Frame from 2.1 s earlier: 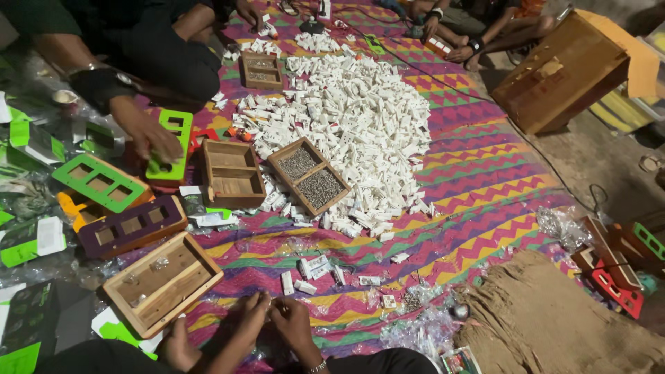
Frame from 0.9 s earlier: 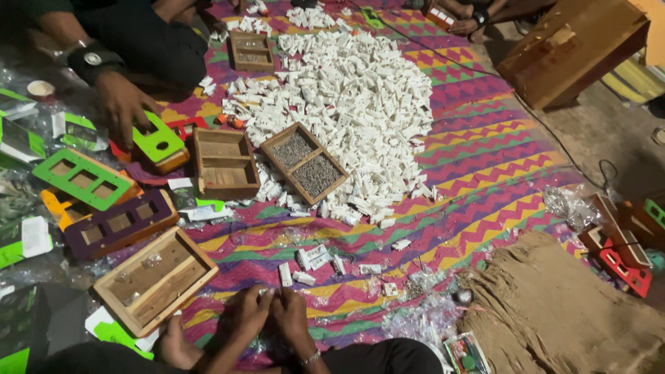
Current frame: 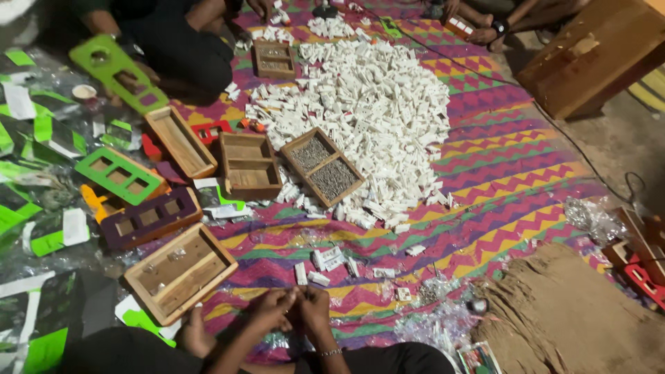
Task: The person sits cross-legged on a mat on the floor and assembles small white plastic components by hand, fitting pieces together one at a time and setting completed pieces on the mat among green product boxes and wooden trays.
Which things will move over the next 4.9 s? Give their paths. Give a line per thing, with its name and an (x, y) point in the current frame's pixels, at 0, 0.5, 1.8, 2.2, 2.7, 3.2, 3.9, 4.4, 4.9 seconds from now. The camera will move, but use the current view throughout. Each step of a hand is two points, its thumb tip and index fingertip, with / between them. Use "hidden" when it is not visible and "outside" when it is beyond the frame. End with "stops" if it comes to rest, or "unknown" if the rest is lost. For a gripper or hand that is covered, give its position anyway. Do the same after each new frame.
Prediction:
small white plastic switch: (288, 297) (277, 281) (275, 291) (280, 305) (291, 305) (293, 304) (294, 296) (295, 291) (299, 297)
left hand: (293, 292)/(293, 293) (281, 276)/(284, 278) (289, 289)/(281, 283) (287, 282)/(289, 281) (296, 296)/(303, 285) (295, 288)/(301, 281) (291, 276)/(291, 271) (302, 281)/(303, 280) (300, 280)/(303, 279)
right hand: (294, 289)/(290, 292) (287, 289)/(283, 294) (287, 296)/(288, 298) (290, 289)/(292, 291) (303, 290)/(299, 303) (300, 290)/(299, 293) (269, 270)/(274, 262) (300, 287)/(300, 289) (310, 281)/(309, 285)

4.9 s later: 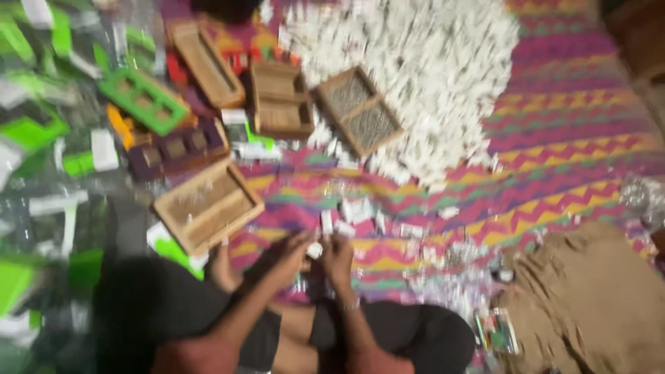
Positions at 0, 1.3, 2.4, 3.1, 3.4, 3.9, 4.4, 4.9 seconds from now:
small white plastic switch: (314, 250) (376, 192) hidden hidden hidden hidden hidden hidden
small white plastic switch: (344, 229) (344, 229) (313, 244) (310, 247) (299, 239) stops
left hand: (316, 234)/(319, 234) (305, 236)/(300, 244) (314, 238)/(320, 242) (316, 239)/(318, 236) (306, 230)/(309, 229) (305, 232)/(310, 231) stops
right hand: (326, 236)/(325, 240) (384, 207)/(383, 206) (312, 253)/(319, 249) (316, 245)/(314, 245) (320, 247)/(321, 230) (313, 249)/(313, 245) stops

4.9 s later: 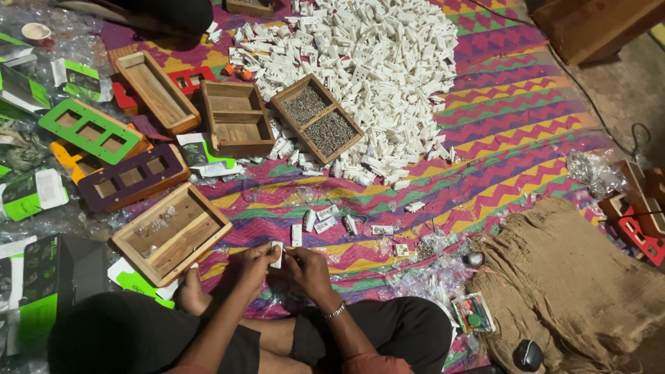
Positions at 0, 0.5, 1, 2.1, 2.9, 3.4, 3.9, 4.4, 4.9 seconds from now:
right hand: (287, 257)/(289, 252) (287, 257)/(288, 252) (288, 257)/(284, 247) (285, 264)/(286, 258) (286, 264)/(291, 260) (295, 254)/(293, 251) (291, 254)/(292, 251) (280, 268)/(280, 257) (292, 256)/(297, 250)

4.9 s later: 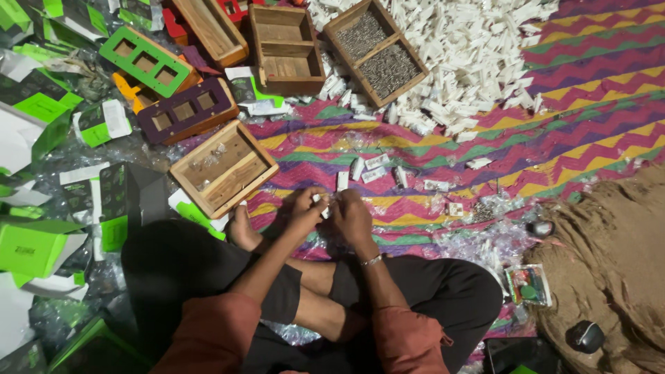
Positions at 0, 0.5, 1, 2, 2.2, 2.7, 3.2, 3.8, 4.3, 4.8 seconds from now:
small white plastic switch: (322, 206) (323, 202) (327, 194) (336, 204) (336, 205) (338, 208) (330, 210) (321, 211) (387, 143) hidden
small thin screwdriver: (332, 201) (336, 199) (343, 197) (346, 195) (347, 196) (350, 197) (350, 195) hidden hidden hidden
left hand: (330, 196)/(328, 190) (331, 194)/(331, 184) (330, 191)/(331, 183) (344, 208)/(347, 196) (343, 209)/(346, 199) (341, 213)/(343, 201) (333, 203)/(339, 195) (317, 189)/(317, 192) (324, 189)/(329, 203) (321, 189)/(321, 192)
right hand: (335, 201)/(341, 196) (345, 168)/(342, 173) (333, 202)/(339, 194) (353, 192)/(352, 198) (355, 191)/(355, 194) (361, 190)/(359, 193) (371, 185)/(366, 190) (322, 216)/(320, 200) (390, 163)/(391, 160) (327, 187)/(332, 175)

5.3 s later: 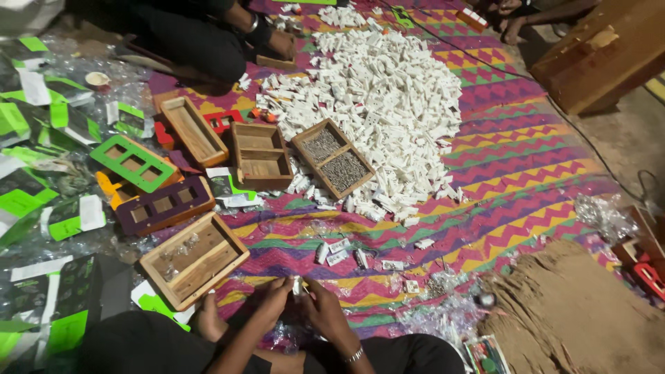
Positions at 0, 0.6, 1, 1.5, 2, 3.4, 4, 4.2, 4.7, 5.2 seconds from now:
small white plastic switch: (297, 286) (288, 286) (288, 288) (287, 289) (293, 289) (295, 289) (301, 291) (304, 292) (313, 296) (303, 294)
left hand: (295, 270)/(306, 274) (285, 265)/(297, 265) (280, 267)/(294, 274) (291, 270)/(296, 277) (294, 270)/(299, 277) (293, 276)/(299, 278) (303, 282)/(302, 285) (309, 286)/(305, 287) (319, 295)/(315, 292) (317, 297)/(316, 289)
right hand: (304, 296)/(306, 275) (299, 294)/(296, 279) (300, 300)/(299, 289) (302, 307)/(299, 296) (296, 296)/(300, 289) (293, 300)/(297, 292) (309, 286)/(306, 293) (311, 285)/(309, 294) (322, 279)/(316, 285) (319, 278)/(314, 285)

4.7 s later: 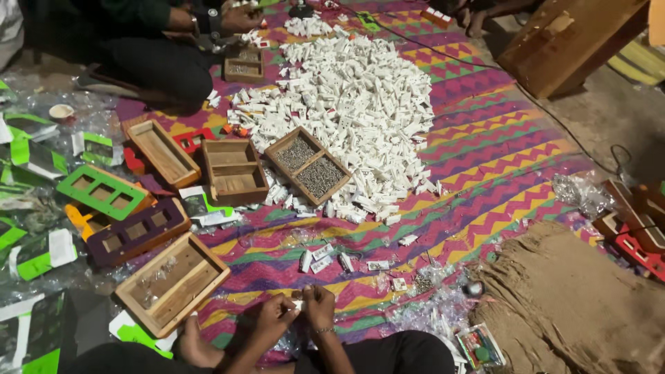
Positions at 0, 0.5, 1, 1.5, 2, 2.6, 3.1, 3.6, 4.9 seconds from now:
small white plastic switch: (296, 305) (286, 304) (285, 306) (276, 304) (279, 300) (285, 297) (273, 290) (278, 296) (282, 298)
left hand: (303, 304)/(300, 301) (301, 305)/(300, 297) (295, 300)/(295, 297) (283, 288)/(285, 286) (292, 292)/(291, 285) (296, 295)/(293, 278) (284, 288)/(282, 275) (284, 290)/(278, 275) (291, 298)/(294, 290)
right hand: (307, 287)/(302, 293) (304, 286)/(300, 293) (305, 286)/(298, 293) (291, 288)/(290, 295) (290, 301)/(290, 300) (303, 289)/(300, 295) (284, 294)/(287, 294) (290, 293)/(294, 300) (308, 289)/(304, 291)

